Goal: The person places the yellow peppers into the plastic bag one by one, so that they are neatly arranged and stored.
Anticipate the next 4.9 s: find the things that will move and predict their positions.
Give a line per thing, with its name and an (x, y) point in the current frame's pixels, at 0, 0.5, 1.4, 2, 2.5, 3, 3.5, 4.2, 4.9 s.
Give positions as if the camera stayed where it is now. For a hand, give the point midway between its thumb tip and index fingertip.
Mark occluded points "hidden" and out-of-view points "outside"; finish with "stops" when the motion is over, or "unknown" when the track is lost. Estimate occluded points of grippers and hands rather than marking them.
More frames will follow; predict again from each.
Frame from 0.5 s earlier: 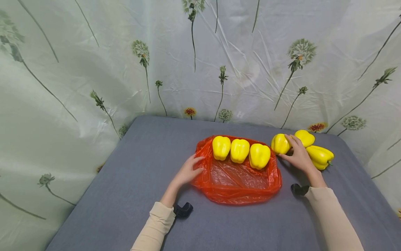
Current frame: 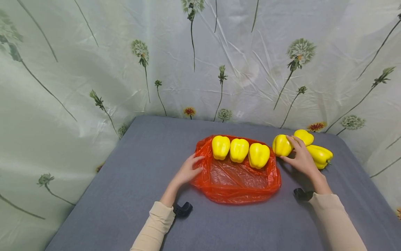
yellow bell pepper: (282, 146) (284, 146) (280, 150) (276, 151) (267, 154) (260, 157) (253, 161) (239, 166) (226, 172)
right hand: (284, 147) (286, 148) (284, 153) (280, 155) (270, 157) (262, 162) (255, 165) (240, 171) (226, 175)

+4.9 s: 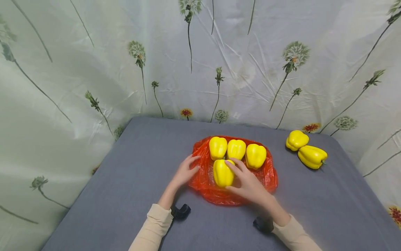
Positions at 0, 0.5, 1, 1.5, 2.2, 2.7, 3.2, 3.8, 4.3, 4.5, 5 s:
yellow bell pepper: (224, 173) (218, 174) stops
right hand: (223, 176) (216, 176) (214, 175) (214, 175) (216, 175) (228, 174) (244, 169) (262, 162) (275, 156) (280, 153) (291, 147)

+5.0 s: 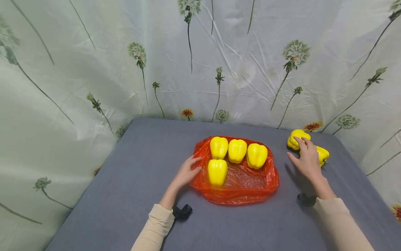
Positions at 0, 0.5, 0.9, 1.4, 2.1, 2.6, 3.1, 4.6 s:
yellow bell pepper: (298, 139) (298, 139) (297, 139) (296, 139) (296, 140) (295, 140) (293, 140) (282, 139)
right hand: (292, 147) (297, 139) (297, 137) (299, 137) (296, 138) (295, 139) (295, 140) (283, 142)

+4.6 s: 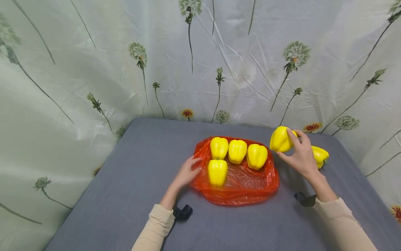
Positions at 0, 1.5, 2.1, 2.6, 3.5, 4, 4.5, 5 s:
yellow bell pepper: (283, 139) (258, 154) (249, 163) (245, 170) (240, 177) stops
right hand: (283, 143) (259, 158) (249, 167) (244, 173) (237, 181) (235, 180) (235, 180) (241, 179)

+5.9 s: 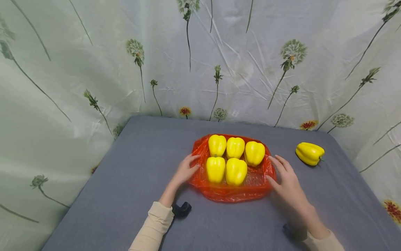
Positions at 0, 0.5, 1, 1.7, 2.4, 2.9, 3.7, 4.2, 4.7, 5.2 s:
right hand: (267, 169) (281, 165) (297, 163) (314, 160) (316, 156) (314, 150) (310, 146) (311, 150) (310, 151) (312, 153)

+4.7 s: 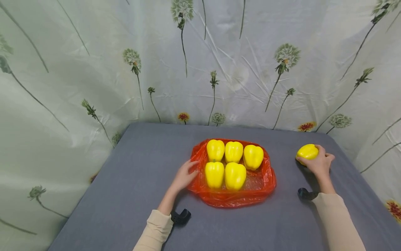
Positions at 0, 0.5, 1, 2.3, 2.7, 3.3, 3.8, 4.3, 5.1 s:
yellow bell pepper: (308, 154) (308, 155) (307, 156) (298, 158) (293, 159) (277, 165) (267, 171) (263, 175) (256, 183)
right hand: (309, 153) (311, 155) (311, 157) (301, 158) (296, 159) (279, 166) (269, 172) (263, 177) (254, 184)

